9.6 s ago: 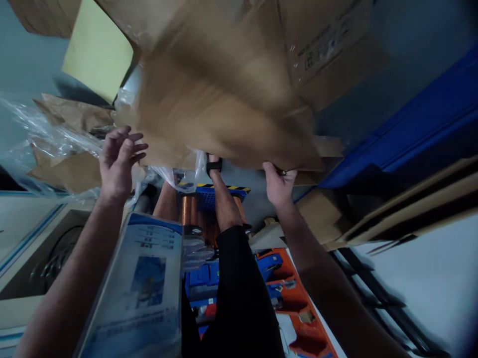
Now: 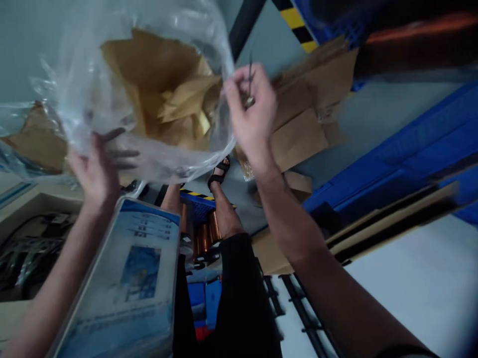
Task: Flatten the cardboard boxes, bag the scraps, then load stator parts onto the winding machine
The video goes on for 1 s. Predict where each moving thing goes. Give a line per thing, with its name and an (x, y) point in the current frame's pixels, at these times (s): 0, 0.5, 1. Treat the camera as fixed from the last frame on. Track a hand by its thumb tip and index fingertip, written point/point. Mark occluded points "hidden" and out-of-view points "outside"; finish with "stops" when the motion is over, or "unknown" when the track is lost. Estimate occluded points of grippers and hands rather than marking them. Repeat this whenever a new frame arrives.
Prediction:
clear plastic bag of brown and yellow paper scraps: (153, 89) (219, 49) (236, 50)
clear plastic bag with brown paper: (98, 157) (98, 157) (131, 153)
right hand: (231, 83)/(230, 92) (208, 81)/(202, 69) (160, 177)/(157, 178)

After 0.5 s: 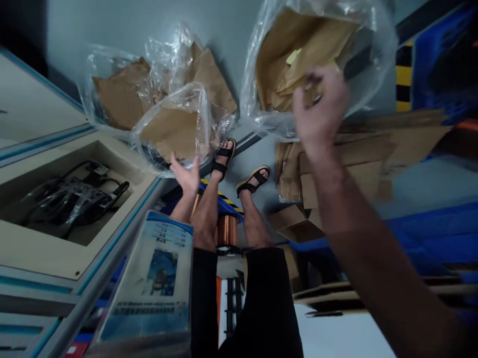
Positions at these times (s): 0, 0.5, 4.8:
clear plastic bag of brown and yellow paper scraps: (314, 62) (309, 73) (309, 73)
clear plastic bag with brown paper: (173, 131) (181, 128) (232, 152)
right hand: (294, 90)/(295, 76) (189, 159)/(187, 159) (270, 190)/(267, 182)

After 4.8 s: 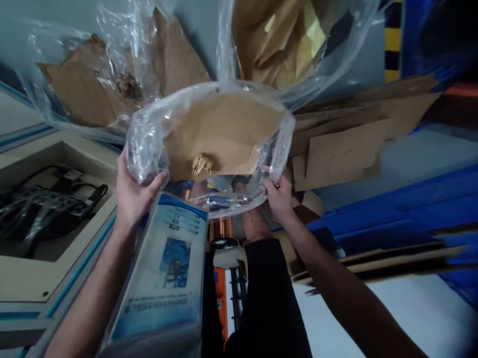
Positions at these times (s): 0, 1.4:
clear plastic bag with brown paper: (211, 141) (221, 131)
left hand: (166, 175)/(132, 149) (214, 156)/(195, 134)

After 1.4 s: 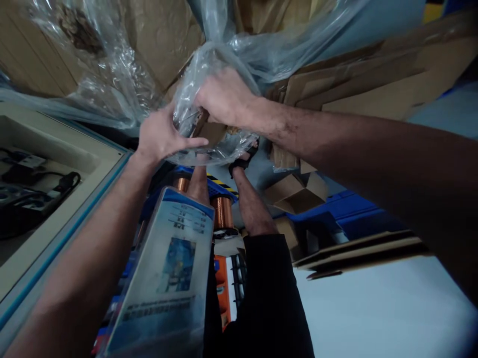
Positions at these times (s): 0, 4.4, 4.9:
clear plastic bag with brown paper: (213, 104) (322, 39) (347, 16)
left hand: (206, 135)/(183, 111) (262, 146)/(257, 110) (146, 96)/(126, 95)

